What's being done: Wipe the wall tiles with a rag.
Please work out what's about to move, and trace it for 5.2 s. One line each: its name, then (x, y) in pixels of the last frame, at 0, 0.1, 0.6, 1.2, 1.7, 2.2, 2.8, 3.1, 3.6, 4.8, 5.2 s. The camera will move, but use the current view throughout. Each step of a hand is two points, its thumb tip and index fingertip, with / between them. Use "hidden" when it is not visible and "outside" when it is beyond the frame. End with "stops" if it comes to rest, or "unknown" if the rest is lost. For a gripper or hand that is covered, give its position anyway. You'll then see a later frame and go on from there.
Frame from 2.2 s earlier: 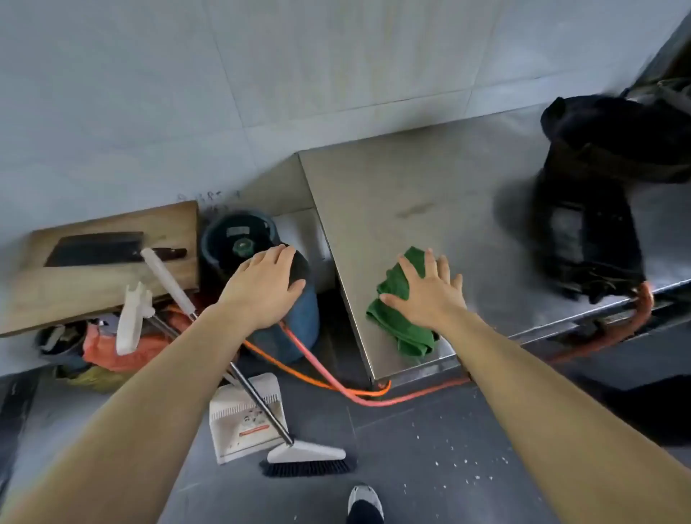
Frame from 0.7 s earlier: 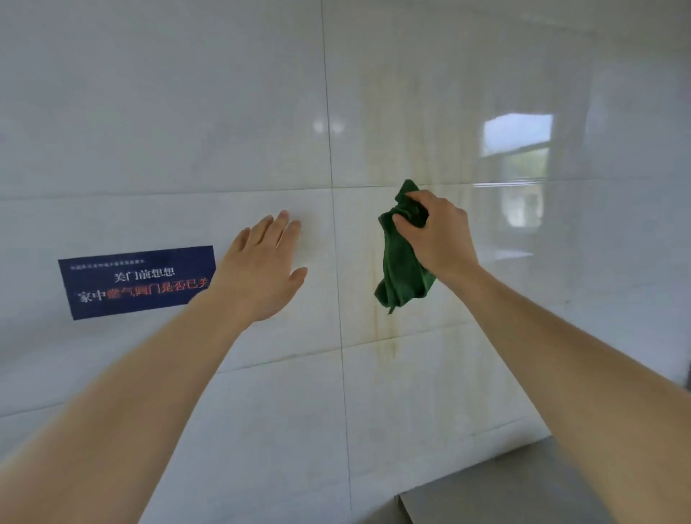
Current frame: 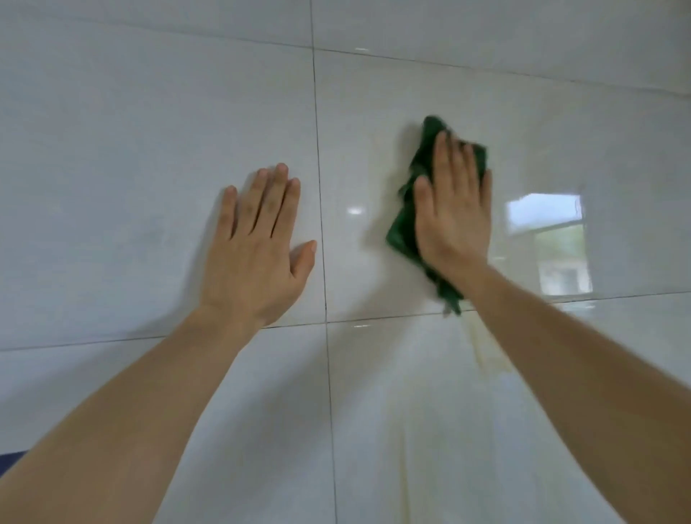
green rag: (434, 207) (432, 170) (373, 156) (490, 191) (582, 189) (641, 188) (639, 165) (689, 189) (657, 246) (569, 283) (542, 286)
left hand: (307, 241)/(284, 183) (307, 239)/(284, 181) (306, 238)/(281, 179) (396, 205)/(368, 151) (442, 218)/(426, 169) (513, 201)/(505, 147) (551, 192)/(549, 134) (555, 190)/(553, 134) (574, 211)/(566, 144) (401, 284)/(374, 225) (399, 284)/(375, 219)
right hand: (427, 177)/(446, 136) (413, 139)/(431, 98) (342, 141)/(345, 94) (471, 180)/(466, 142) (571, 152)/(579, 124) (639, 154)/(652, 132) (627, 137)/(626, 114) outside (635, 223)/(641, 192) (533, 260)/(544, 224) (514, 266)/(520, 228)

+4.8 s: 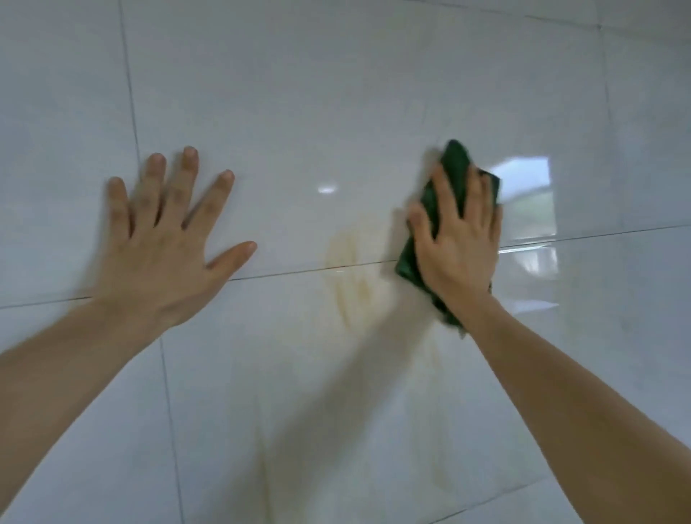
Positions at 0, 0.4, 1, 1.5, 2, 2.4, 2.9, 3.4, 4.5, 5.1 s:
green rag: (449, 232) (417, 236) (252, 287) (236, 433) (339, 379) (348, 373) (534, 306) (619, 304) (282, 406) (339, 498)
left hand: (249, 241)/(218, 176) (238, 240)/(211, 168) (121, 350)/(94, 279) (115, 349)/(88, 278) (233, 357)/(220, 290) (232, 358)/(218, 291) (420, 327)/(417, 266) (477, 316)/(471, 252) (176, 407)/(141, 339) (161, 510)/(136, 444)
right hand: (409, 209)/(426, 170) (384, 216)/(395, 175) (200, 280)/(215, 228) (187, 429)/(190, 370) (299, 384)/(295, 333) (302, 378)/(299, 330) (509, 290)/(510, 252) (622, 265)/(646, 246) (233, 417)/(230, 364) (306, 483)/(321, 431)

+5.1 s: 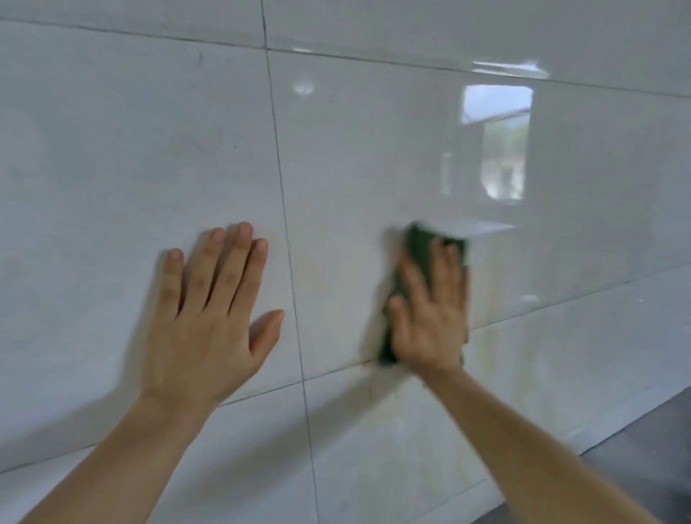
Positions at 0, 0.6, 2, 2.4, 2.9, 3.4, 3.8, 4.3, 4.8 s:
green rag: (425, 295) (427, 312) (527, 292) (576, 267) (620, 264) (563, 302) (502, 279) (444, 395) (389, 419)
left hand: (271, 297)/(250, 229) (271, 306)/(251, 242) (440, 325)/(443, 274) (475, 316)/(482, 266) (523, 286)/(532, 239) (521, 294)/(532, 247) (341, 405)/(341, 354) (294, 466)/(275, 416) (297, 464)/(280, 419)
right hand: (396, 284)/(402, 247) (406, 293)/(431, 257) (496, 290)/(497, 254) (564, 244)/(579, 218) (603, 242)/(617, 217) (549, 286)/(563, 260) (484, 261)/(500, 231) (427, 380)/(446, 349) (364, 409)/(376, 368)

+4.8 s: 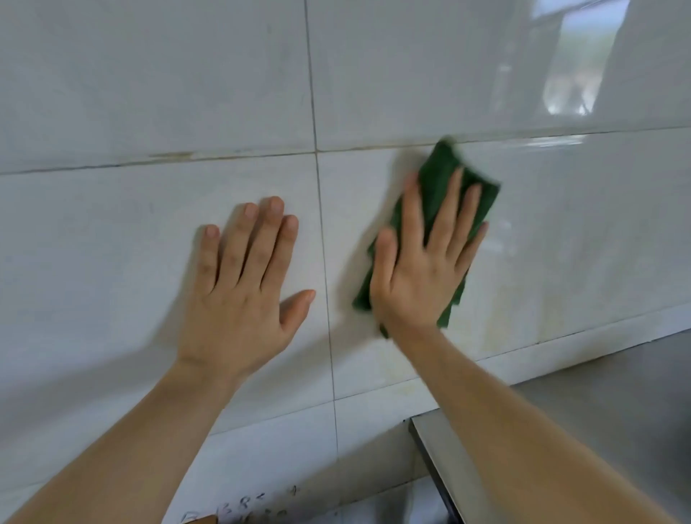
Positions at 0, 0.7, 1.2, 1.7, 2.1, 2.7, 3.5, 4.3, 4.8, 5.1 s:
green rag: (425, 238) (401, 384) (474, 330) (532, 286) (519, 335) (582, 318) (618, 304) (446, 395) (580, 350) outside
left hand: (308, 277)/(286, 207) (288, 365)/(271, 313) (355, 333)/(344, 285) (375, 346)/(370, 292) (409, 313)/(401, 253) (499, 289)/(510, 225) (476, 319)/(486, 268) (371, 375)/(366, 320) (523, 325)/(544, 274) (555, 276)/(573, 219)
right hand: (395, 221)/(415, 175) (372, 371)/(365, 343) (411, 299)/(413, 262) (476, 256)/(476, 221) (460, 337)/(447, 312) (524, 326)/(519, 296) (552, 296)/(564, 264) (424, 366)/(458, 355) (597, 324)/(619, 318) outside

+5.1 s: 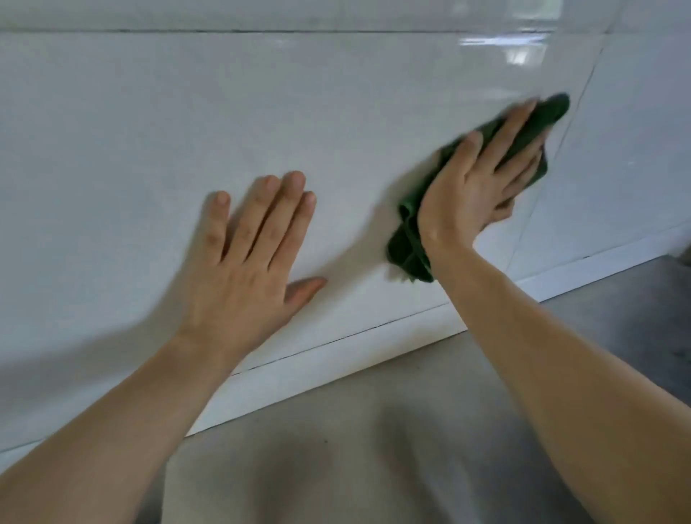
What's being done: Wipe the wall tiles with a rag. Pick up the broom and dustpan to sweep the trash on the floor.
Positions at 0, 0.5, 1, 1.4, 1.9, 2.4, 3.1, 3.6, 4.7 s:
green rag: (475, 184) (434, 273) (501, 213) (561, 109) (391, 349) (252, 446) hidden hidden hidden
left hand: (316, 263)/(300, 185) (318, 262)/(303, 184) (396, 111)/outside (404, 115)/outside (287, 344)/(303, 290) outside unknown
right hand: (487, 136)/(537, 108) (414, 252)/(452, 216) (513, 171)/(545, 142) (581, 56)/(626, 11) (428, 309)/(456, 303) (255, 397)/(308, 334) unknown

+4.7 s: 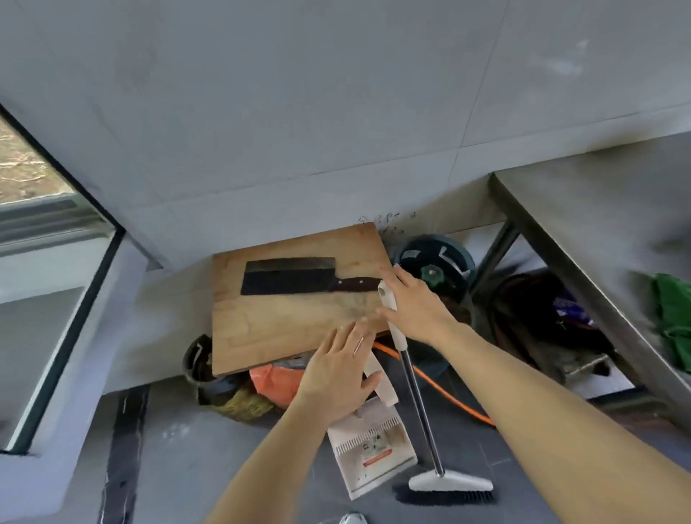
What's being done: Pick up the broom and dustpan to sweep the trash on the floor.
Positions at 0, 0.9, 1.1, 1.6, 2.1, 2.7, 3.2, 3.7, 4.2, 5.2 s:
white broom with metal handle: (420, 408) (492, 480) outside outside outside outside outside outside outside outside
white long-handled dustpan: (370, 445) (389, 490) outside outside outside outside outside outside outside outside
left hand: (381, 365)/(373, 320) (430, 473)/(427, 421) (458, 519)/(459, 460) outside outside outside outside outside outside outside
right hand: (378, 307)/(378, 265) (552, 439)/(537, 423) outside outside outside outside outside outside outside outside

